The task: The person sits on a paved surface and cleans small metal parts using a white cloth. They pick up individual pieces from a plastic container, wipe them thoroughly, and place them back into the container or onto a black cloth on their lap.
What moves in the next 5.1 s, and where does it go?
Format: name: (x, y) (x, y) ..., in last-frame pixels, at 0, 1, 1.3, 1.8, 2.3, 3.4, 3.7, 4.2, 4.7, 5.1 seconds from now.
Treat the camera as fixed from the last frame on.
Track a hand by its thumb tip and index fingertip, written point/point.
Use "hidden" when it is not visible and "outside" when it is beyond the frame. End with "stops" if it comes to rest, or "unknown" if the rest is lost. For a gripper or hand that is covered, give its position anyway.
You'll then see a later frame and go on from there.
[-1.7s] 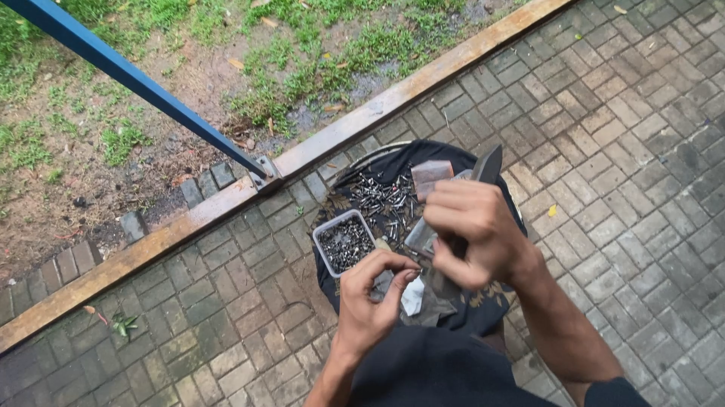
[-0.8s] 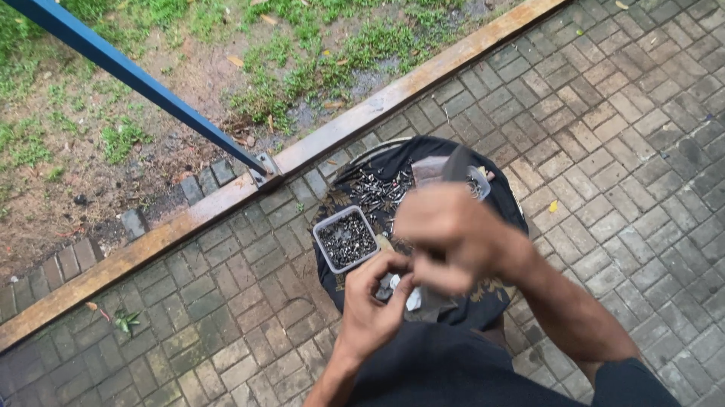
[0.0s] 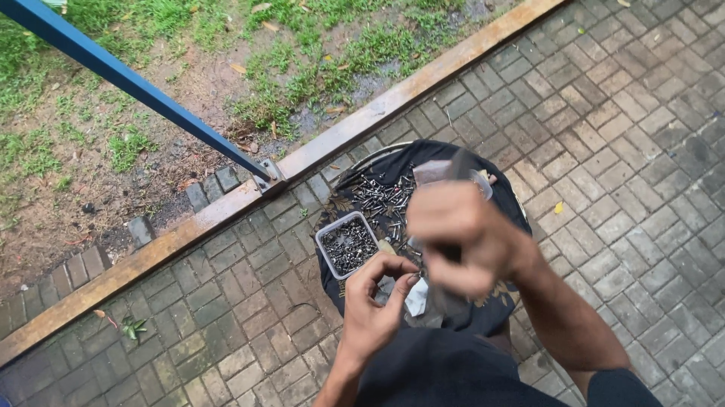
wooden-handled wire brush: (450, 237) (455, 267) (470, 265) (451, 238) (457, 286) (445, 234) (435, 241) (466, 246) (466, 256) (466, 256)
white cloth: (416, 297) (416, 297) (416, 297) (416, 297) (416, 297) (416, 297) (416, 297) (416, 297) (416, 297) (398, 283)
small metal bolt: (418, 272) (421, 271) (424, 277) (420, 279) (421, 282) (421, 281) (405, 272) (380, 259) stops
left hand: (414, 272)/(415, 272) (417, 273)/(419, 271) (419, 276)/(420, 276) (419, 279)/(418, 277) (416, 283)/(418, 283) (419, 281)/(418, 283) (414, 272)/(412, 273) (386, 263)/(382, 257) (381, 259)/(380, 257) (380, 255)/(379, 255)
right hand: (437, 253)/(451, 249) (432, 272)/(452, 263) (440, 267)/(459, 259) (425, 242)/(440, 236) (431, 284)/(457, 274) (426, 247)/(441, 237) (416, 245)/(431, 240) (451, 220)/(462, 232) (441, 249)/(455, 238) (409, 281)/(412, 275)

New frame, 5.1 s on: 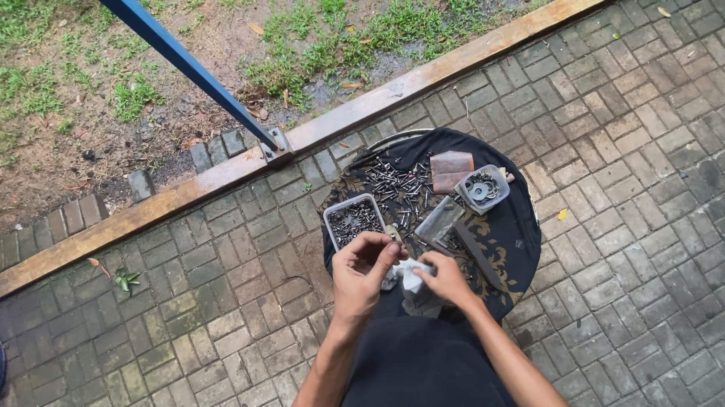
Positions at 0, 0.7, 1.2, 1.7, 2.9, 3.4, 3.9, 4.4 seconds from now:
white cloth: (410, 275) (473, 275) (482, 264) (514, 222) (485, 286) (480, 276) (492, 286) (488, 275)
small metal bolt: (399, 244) (410, 262) (420, 278) (426, 269) stops
left hand: (399, 245)/(397, 244) (418, 268)/(412, 266) (420, 271)/(422, 275) (422, 269)/(424, 269) (438, 274)/(428, 273) (432, 264)/(425, 260) (432, 268)/(427, 269) (430, 267)/(426, 260)
right hand: (414, 271)/(417, 265) (423, 269)/(428, 256) (457, 254)/(451, 246) (492, 218)/(489, 218) (447, 265)/(441, 263) (465, 255)/(456, 253) (468, 266)/(455, 253) (460, 248)/(446, 242)

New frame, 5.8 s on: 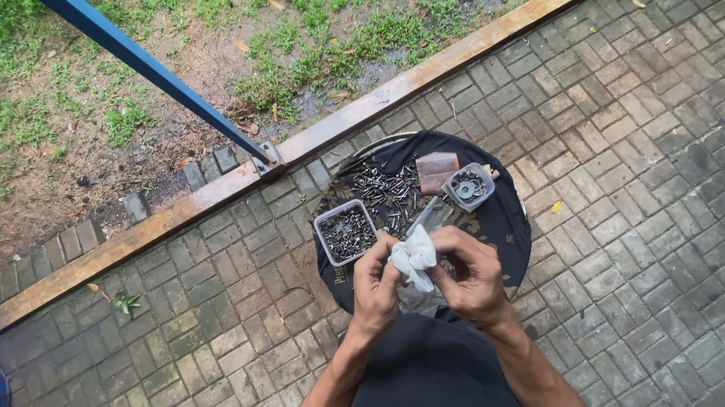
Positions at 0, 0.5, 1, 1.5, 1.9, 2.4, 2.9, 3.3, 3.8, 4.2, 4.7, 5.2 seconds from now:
white cloth: (413, 258) (411, 250) (418, 268) (425, 276) (414, 253) (399, 256) (385, 237) (401, 242) (400, 230) (398, 234) (403, 235) (402, 246)
left hand: (400, 254)/(408, 267) (399, 262)/(402, 260) (400, 265)/(408, 283) (409, 289)/(417, 284) (401, 272)/(405, 268) (392, 264)/(394, 277) (384, 254)/(384, 254) (406, 255)/(397, 252) (386, 244)/(374, 210) (391, 241)/(392, 245) (393, 243)/(400, 246) (404, 252)/(402, 245)
right hand: (415, 258)/(415, 254) (415, 259)/(420, 247) (423, 268)/(423, 253) (435, 259)/(433, 267) (439, 244)/(438, 238) (407, 259)/(409, 254) (433, 240)/(429, 236) (429, 235)/(429, 230) (426, 232)/(431, 225) (421, 237)/(422, 231) (420, 235)/(421, 228) (415, 242)/(417, 241)

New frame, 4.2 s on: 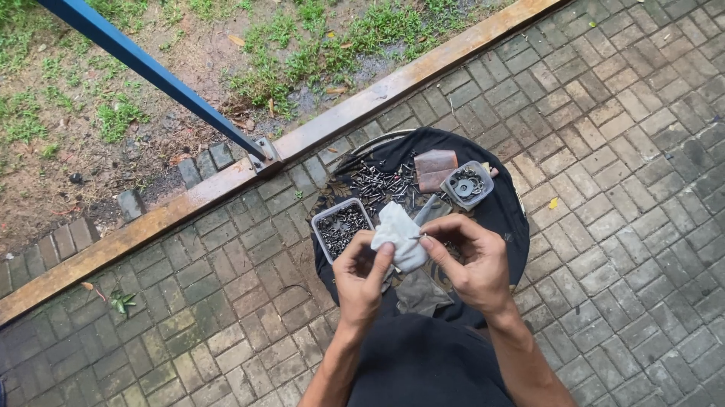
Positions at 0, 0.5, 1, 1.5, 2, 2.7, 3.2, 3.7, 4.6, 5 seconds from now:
white cloth: (399, 236) (404, 237) (403, 249) (403, 263) (402, 272) (402, 266) (397, 270) stops
small metal bolt: (420, 234) (421, 234) (416, 245) (410, 256) (409, 261) (433, 237) (410, 242) (405, 239) (434, 260) hidden
left hand: (391, 244)/(392, 247) (393, 246)/(400, 249) (405, 254)/(402, 248) (401, 254)/(399, 247) (397, 262)/(405, 247) (400, 287)/(394, 273) (346, 241)/(345, 235) (325, 231)/(324, 226) (335, 223)/(324, 222) (330, 224)/(322, 217)
right hand: (423, 240)/(423, 233) (422, 238)/(423, 231) (416, 246)/(418, 244) (411, 258)/(415, 251) (408, 263)/(416, 259) (442, 237)/(442, 236) (413, 243)/(417, 238) (407, 237)/(409, 232) (432, 264)/(436, 265) (468, 260)/(474, 268)

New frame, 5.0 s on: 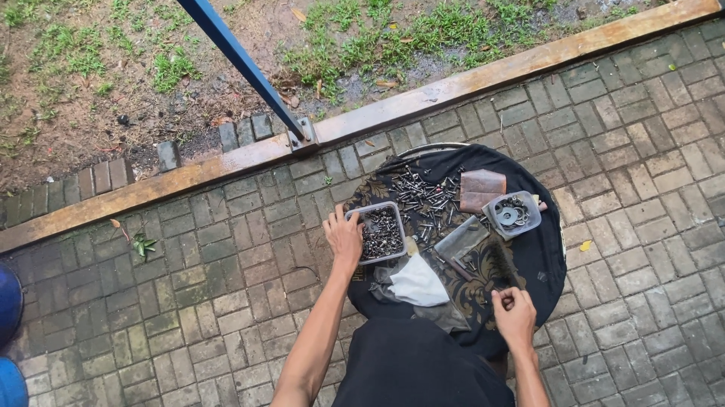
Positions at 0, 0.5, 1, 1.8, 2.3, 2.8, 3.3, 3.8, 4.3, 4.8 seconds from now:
wooden-handled wire brush: (505, 265) (509, 263) (505, 263) (496, 290) (497, 314) (503, 288) (510, 310) (517, 290) (511, 334) (526, 311)
small metal bolt: hidden hidden (400, 231) (445, 267) (440, 286) (452, 304) (454, 295) (462, 311) (457, 302) (467, 314)
left hand: (361, 223)/(355, 214) (367, 221)/(360, 216) (400, 231)/(397, 224) (442, 272)/(441, 265) (441, 284)/(441, 282) (448, 297)/(449, 302) (453, 291)/(450, 295) (463, 303)/(460, 307) (463, 299)/(453, 303) (467, 308)/(465, 313)
right hand: (495, 292)/(499, 301) (501, 287)/(526, 273) (504, 287)/(512, 274) (479, 252)/(475, 258) (465, 278)/(475, 278) (479, 261)/(490, 255) (479, 285)/(492, 281) (498, 263)/(504, 262) (475, 319)/(479, 314) (500, 292)/(512, 286)

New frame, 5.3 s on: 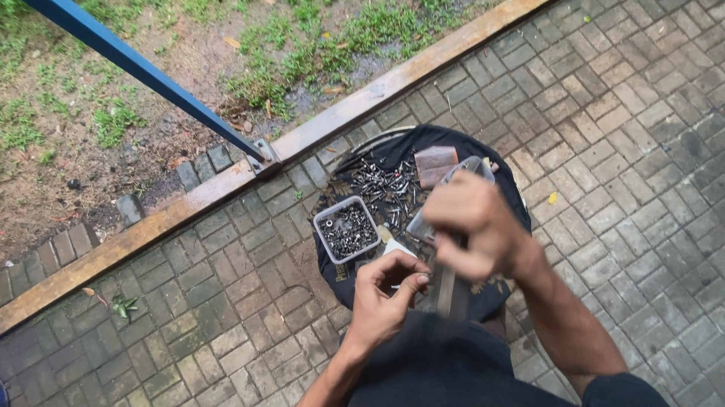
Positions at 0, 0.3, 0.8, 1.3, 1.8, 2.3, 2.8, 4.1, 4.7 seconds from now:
wooden-handled wire brush: (460, 246) (463, 249) (452, 290) (465, 254) (453, 294) (455, 266) (461, 218) (444, 256) (457, 254)
small metal bolt: (429, 276) (433, 280) (429, 278) (426, 276) (426, 276) (426, 275) (387, 265) (412, 271) (422, 269)
left hand: (428, 271)/(427, 276) (432, 275)/(431, 280) (426, 273)/(420, 282) (423, 272)/(423, 277) (422, 266)/(418, 272) (421, 271)/(421, 277) (386, 266)/(387, 266) (410, 269)/(412, 273) (419, 266)/(420, 273)
right hand: (445, 242)/(454, 233) (450, 241)/(457, 234) (428, 290)/(435, 287) (448, 243)/(460, 237) (433, 297)/(441, 292) (443, 259)/(454, 252) (450, 187)/(444, 211) (420, 296)/(432, 282) (429, 288)/(440, 276)

